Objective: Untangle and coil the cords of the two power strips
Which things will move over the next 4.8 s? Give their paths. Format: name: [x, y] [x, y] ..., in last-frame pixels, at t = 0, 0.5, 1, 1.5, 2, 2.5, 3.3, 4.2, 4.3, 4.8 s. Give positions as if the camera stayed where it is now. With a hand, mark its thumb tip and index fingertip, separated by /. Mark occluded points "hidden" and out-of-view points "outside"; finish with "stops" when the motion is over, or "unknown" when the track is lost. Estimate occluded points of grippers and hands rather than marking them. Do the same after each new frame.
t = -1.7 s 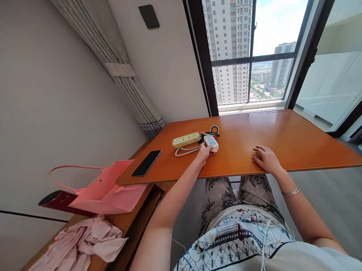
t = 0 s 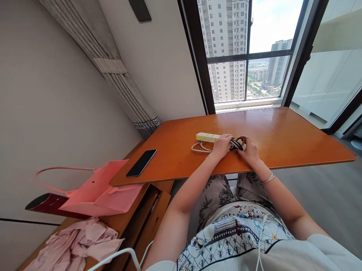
yellow power strip with black cord: [208, 138] [207, 138] [211, 138] [205, 138] [203, 139] [206, 141] [190, 140] stops
left hand: [229, 142]/[235, 139] [232, 140]/[228, 138] [236, 151]/[235, 148] [227, 142]/[229, 143] [234, 131]/[237, 130] [228, 150]/[236, 145] [213, 133]/[213, 134] [198, 119]/[200, 121] [197, 118]/[199, 120] [188, 112]/[192, 112]
right hand: [240, 149]/[239, 138] [239, 144]/[242, 138] [239, 142]/[241, 138] [236, 147]/[234, 145] [234, 142]/[233, 139] [254, 126]/[254, 123] [268, 135]/[273, 128] [272, 141]/[267, 129] [271, 136]/[267, 126] [263, 111]/[263, 116]

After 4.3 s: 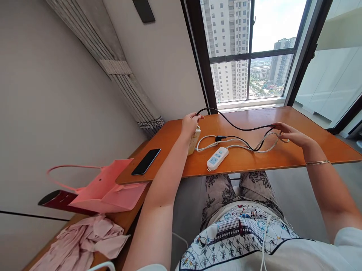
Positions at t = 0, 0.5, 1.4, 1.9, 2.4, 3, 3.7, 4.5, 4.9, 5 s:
yellow power strip with black cord: [194, 140] [193, 138] [202, 148] [209, 149] [208, 151] stops
left hand: [201, 117]/[202, 119] [192, 111]/[195, 111] [201, 118]/[202, 121] [217, 135]/[209, 131] [215, 136]/[209, 134] [217, 137]/[210, 136] stops
right hand: [275, 135]/[270, 125] [266, 110]/[267, 115] [266, 81]/[271, 61] [256, 81]/[260, 71] [250, 107]/[254, 111] [234, 131]/[234, 123] [253, 127]/[249, 119] [259, 117]/[258, 113] [254, 87]/[255, 86] [254, 81]/[256, 81]

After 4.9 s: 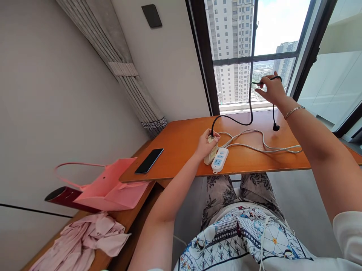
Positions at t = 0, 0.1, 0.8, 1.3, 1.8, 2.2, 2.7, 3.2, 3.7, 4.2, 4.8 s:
yellow power strip with black cord: [212, 153] [211, 153] [207, 150] [211, 149] [223, 154] [226, 171] [228, 163] [226, 170] [230, 173] [223, 158] [226, 171]
left hand: [220, 138]/[214, 137] [220, 138]/[214, 137] [206, 117]/[204, 125] [196, 103]/[201, 117] [225, 121]/[226, 127] [236, 128]/[235, 134] [240, 129]/[237, 136] [232, 125]/[234, 134] [213, 113]/[212, 134] [177, 105]/[190, 124] [230, 139]/[242, 132]
right hand: [256, 90]/[257, 88] [256, 84]/[257, 83] [254, 101]/[249, 94] [231, 135]/[231, 132] [232, 147]/[228, 139] [228, 137]/[232, 125] [228, 143]/[227, 112] [239, 133]/[237, 126] [242, 116]/[239, 127] [244, 134]/[236, 130] [232, 151]/[232, 154]

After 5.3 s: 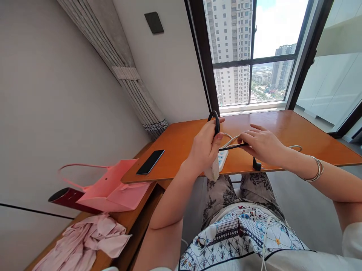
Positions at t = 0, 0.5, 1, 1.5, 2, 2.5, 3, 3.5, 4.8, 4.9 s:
yellow power strip with black cord: [213, 170] [223, 186] [225, 180] [229, 167] [222, 156] [233, 177] [234, 167] [243, 162] [247, 130] [247, 130]
left hand: [224, 132]/[227, 126] [220, 126]/[222, 148] [228, 127]/[222, 143] [202, 114]/[206, 134] [214, 126]/[218, 130] [236, 139]/[239, 139] [242, 145]/[232, 135] [213, 122]/[207, 127] [239, 146]/[229, 141] [243, 158]/[232, 144]
right hand: [240, 145]/[239, 144] [231, 133]/[229, 127] [230, 130]/[230, 133] [234, 151]/[228, 145] [238, 156]/[233, 143] [224, 151]/[232, 148] [230, 118]/[232, 122] [233, 176]/[237, 150] [250, 125]/[241, 127] [251, 125]/[243, 126]

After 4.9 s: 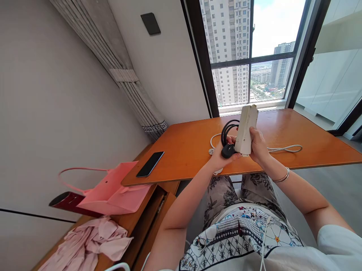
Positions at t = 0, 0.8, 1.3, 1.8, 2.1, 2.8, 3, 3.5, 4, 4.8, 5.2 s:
yellow power strip with black cord: [246, 130] [240, 140] [237, 144] [230, 141] [231, 140] [234, 136] [239, 130] [264, 115] [266, 120] stops
white power strip with blue sockets: [219, 170] [219, 170] [219, 170] [219, 170] [219, 170] [219, 170] [219, 170] [219, 170] [219, 170] [219, 170] [220, 157]
left hand: [243, 158]/[231, 144] [230, 132]/[230, 143] [233, 140]/[235, 143] [228, 137]/[227, 136] [229, 139]/[227, 132] [233, 134]/[230, 131] [235, 130]/[233, 130] [227, 136]/[225, 135] [214, 136]/[213, 136] [214, 140]/[213, 140] [223, 146]/[224, 143]
right hand: [250, 125]/[242, 126] [241, 137]/[236, 130] [236, 145]/[230, 131] [243, 140]/[239, 139] [243, 140]/[239, 137] [245, 134]/[246, 133] [249, 126]/[250, 127] [271, 112]/[274, 114] [273, 117]/[276, 118] [252, 134]/[251, 132] [249, 143]/[246, 140]

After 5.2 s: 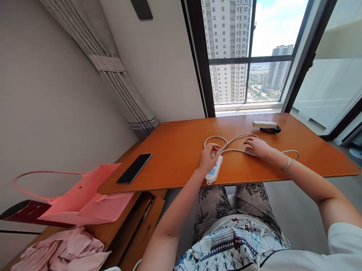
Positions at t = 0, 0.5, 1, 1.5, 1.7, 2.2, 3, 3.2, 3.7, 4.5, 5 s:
white power strip with blue sockets: [215, 169] [211, 170] [227, 179] [216, 168] [217, 167] [233, 193] [243, 220] [239, 219] [238, 221] [212, 181] [211, 186]
left hand: [219, 152]/[220, 148] [218, 150]/[219, 147] [221, 146]/[224, 149] [212, 144]/[215, 141] [223, 146]/[228, 142] [239, 164]/[242, 167] [225, 152]/[225, 164] [223, 156]/[229, 164] [222, 160]/[223, 171] [181, 161]/[189, 165] [205, 166]/[208, 165]
right hand: [245, 148]/[243, 145] [239, 146]/[239, 146] [240, 144]/[238, 140] [253, 154]/[248, 150] [246, 160]/[240, 156] [233, 158]/[231, 148] [240, 140]/[236, 148] [241, 142]/[236, 149] [242, 145]/[232, 147] [251, 167]/[242, 159] [236, 197]/[229, 189]

